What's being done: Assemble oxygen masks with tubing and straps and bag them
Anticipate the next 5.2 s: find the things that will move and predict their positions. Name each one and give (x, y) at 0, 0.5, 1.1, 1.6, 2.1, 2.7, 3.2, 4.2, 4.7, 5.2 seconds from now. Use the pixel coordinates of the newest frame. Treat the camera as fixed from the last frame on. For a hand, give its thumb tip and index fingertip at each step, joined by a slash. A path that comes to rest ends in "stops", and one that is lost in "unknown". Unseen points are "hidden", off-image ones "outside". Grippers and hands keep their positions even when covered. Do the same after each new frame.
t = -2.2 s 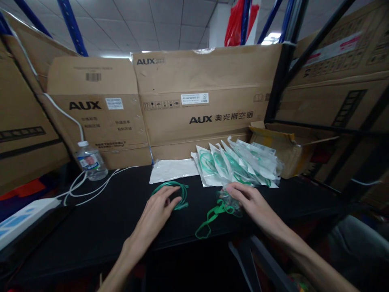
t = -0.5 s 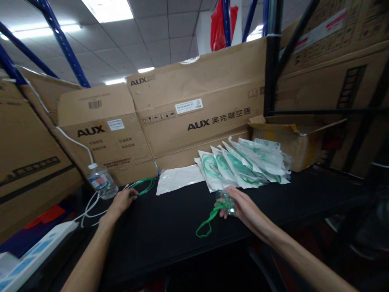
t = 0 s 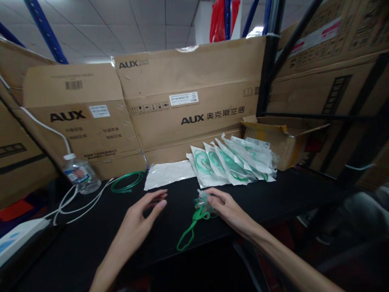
clear oxygen mask: (205, 204) (201, 208) (195, 211) (186, 198) (185, 185) (183, 189) (184, 187) (190, 183) (184, 187) (181, 189)
green elastic strap: (191, 229) (185, 237) (190, 239) (184, 227) (179, 211) (184, 205) (181, 215) (104, 222) (87, 233) (84, 237)
left hand: (162, 201)/(164, 193) (196, 215)/(196, 213) (191, 205)/(190, 215) (185, 204)/(183, 216) (171, 196)/(169, 207) (179, 195)/(181, 197) (183, 197)/(184, 205) (115, 213)/(112, 220) (78, 238)/(78, 233) (112, 222)/(112, 211)
right hand: (206, 197)/(202, 200) (198, 196)/(201, 195) (193, 206)/(187, 202) (186, 197)/(182, 196) (189, 184)/(182, 176) (180, 192)/(180, 181) (180, 192)/(188, 183) (192, 189)/(193, 179) (188, 193)/(188, 183) (184, 199)/(180, 180)

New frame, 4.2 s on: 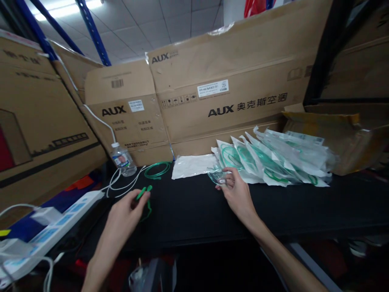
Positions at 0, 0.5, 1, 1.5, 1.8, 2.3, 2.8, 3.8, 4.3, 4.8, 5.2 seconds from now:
clear oxygen mask: (218, 176) (213, 179) (208, 181) (215, 188) (220, 204) (220, 206) (219, 205) (223, 200) (222, 202) (223, 204) (222, 197)
green elastic strap: (145, 200) (132, 207) (129, 209) (126, 211) stops
small metal nose clip: hidden hidden hidden (213, 194) (216, 207) (212, 207) (217, 203) (217, 203) (215, 202) (214, 201) (213, 193)
left hand: (152, 194)/(149, 199) (125, 208)/(124, 205) (149, 201)/(148, 192) (220, 198)/(222, 196) (219, 204)/(220, 213) (211, 199)/(217, 210) (220, 210)/(219, 197) (215, 202)/(218, 200) (215, 203)/(216, 201) (217, 205)/(214, 202) (213, 199)/(210, 199)
right hand: (220, 182)/(222, 172) (217, 186)/(217, 176) (212, 191)/(207, 172) (219, 209)/(217, 183) (221, 213)/(215, 192) (221, 212)/(215, 197) (224, 205)/(217, 195) (222, 209)/(219, 191) (223, 207)/(218, 192) (220, 205)/(216, 199) (220, 196)/(216, 192)

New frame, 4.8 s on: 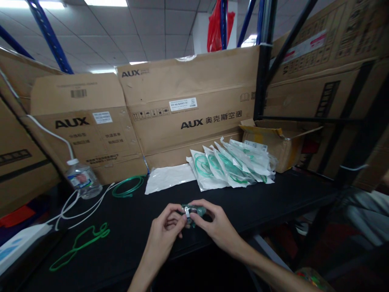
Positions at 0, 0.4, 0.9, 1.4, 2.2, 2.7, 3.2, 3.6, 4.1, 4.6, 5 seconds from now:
clear oxygen mask: (193, 213) (193, 207) (192, 210) (191, 210) (196, 221) (191, 217) (188, 219) (188, 221) (188, 218) (188, 217) (176, 215)
green elastic strap: (81, 245) (81, 245) (81, 245) (81, 245) (81, 245) (81, 245) (81, 245) (81, 245) (88, 241) (86, 237) (86, 237)
small metal nose clip: (187, 212) (187, 203) (185, 207) (185, 208) (189, 216) (176, 218) (162, 217) (125, 232) (120, 235) stops
left hand: (188, 215)/(186, 213) (184, 210)/(182, 211) (186, 212)/(188, 214) (187, 210)/(188, 215) (189, 225)/(192, 209) (179, 224)/(182, 212) (164, 221)/(165, 214) (126, 239)/(128, 226) (83, 250)/(87, 236) (60, 265)/(60, 255) (76, 246)/(78, 235)
right hand: (191, 215)/(187, 209) (191, 206)/(188, 202) (190, 207)/(184, 203) (189, 209)/(182, 206) (190, 208)/(184, 211) (185, 228)/(183, 213) (186, 228)/(183, 213) (186, 229)/(183, 214) (186, 228)/(183, 210) (188, 228)/(183, 211) (173, 226)/(169, 209)

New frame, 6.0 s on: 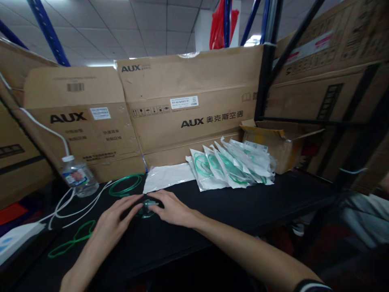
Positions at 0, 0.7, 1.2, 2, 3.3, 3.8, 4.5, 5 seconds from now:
white and clear packaging bag: (250, 156) (250, 156) (250, 156) (250, 156) (253, 156) (251, 142) (228, 130) (184, 182)
left hand: (142, 207)/(144, 197) (199, 169)/(198, 172) (193, 167)/(197, 172) (198, 174)/(196, 173) (200, 171)/(196, 166) (202, 175)/(199, 164) (207, 174)/(203, 166) (158, 171)/(185, 171)
right hand: (148, 207)/(143, 196) (251, 192)/(245, 189) (273, 156)/(268, 152) (198, 182)/(192, 176) (270, 157)/(264, 157) (270, 135)/(262, 136) (240, 119)/(241, 124) (195, 180)/(178, 173)

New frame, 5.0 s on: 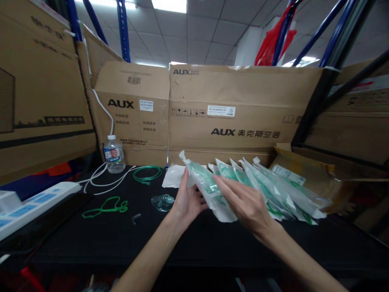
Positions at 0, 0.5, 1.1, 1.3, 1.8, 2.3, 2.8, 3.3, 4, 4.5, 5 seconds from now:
white and clear packaging bag: (208, 188) (204, 183) (209, 173) (210, 174) (207, 171) (179, 151) (182, 174) (184, 175) (188, 176) (191, 177) (191, 177)
coiled green tubing: (202, 178) (201, 174) (212, 178) (214, 182) (217, 195) (230, 204) (230, 203) (228, 203) (217, 212) (212, 220) (212, 219)
clear oxygen mask with green strap: (213, 191) (217, 186) (226, 197) (225, 200) (233, 206) (255, 215) (252, 213) (253, 214) (241, 217) (234, 222) (231, 228)
left hand: (188, 170)/(211, 177) (196, 168)/(203, 167) (196, 160)/(208, 161) (199, 161)/(211, 164) (196, 160)/(196, 161) (176, 137)/(172, 139) (190, 157)/(187, 155) (204, 185)/(205, 178) unknown
right hand: (228, 190)/(213, 178) (241, 212)/(237, 203) (229, 203)/(229, 198) (228, 203)/(228, 200) (236, 207)/(230, 204) (255, 215)/(251, 214) (255, 216)/(250, 214) (256, 217)/(250, 214) (240, 215)/(234, 215) (235, 215)/(232, 211) (238, 242)/(229, 222)

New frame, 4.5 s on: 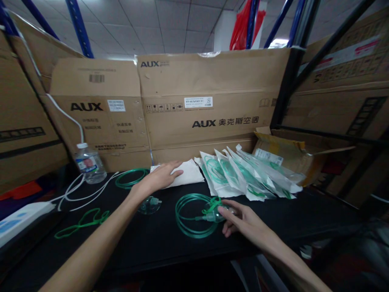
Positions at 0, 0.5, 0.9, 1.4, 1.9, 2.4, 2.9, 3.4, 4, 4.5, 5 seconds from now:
coiled green tubing: (196, 215) (196, 214) (201, 219) (201, 220) (200, 220) (195, 212) (212, 220) (217, 218) (221, 224) (219, 225) (217, 226)
clear oxygen mask with green strap: (218, 213) (214, 220) (213, 209) (214, 207) (212, 209) (215, 206) (255, 198) (249, 179) (239, 188) (233, 202) (254, 204)
left hand: (183, 171)/(183, 164) (206, 226)/(208, 221) (205, 211)/(208, 208) (205, 210)/(206, 207) (204, 210)/(204, 211) (198, 208)/(199, 210) (207, 240)/(209, 216) (214, 250)/(214, 240) (206, 244)/(220, 224) (207, 212)/(219, 209) (211, 207)/(215, 210)
right hand: (217, 206)/(216, 202) (221, 232)/(211, 214) (212, 216)/(204, 206) (212, 214)/(204, 208) (212, 214)/(203, 209) (217, 211)/(208, 205) (247, 193)/(246, 187) (252, 165)/(246, 166) (237, 175)/(233, 176) (233, 188)/(227, 191) (256, 190)/(251, 197)

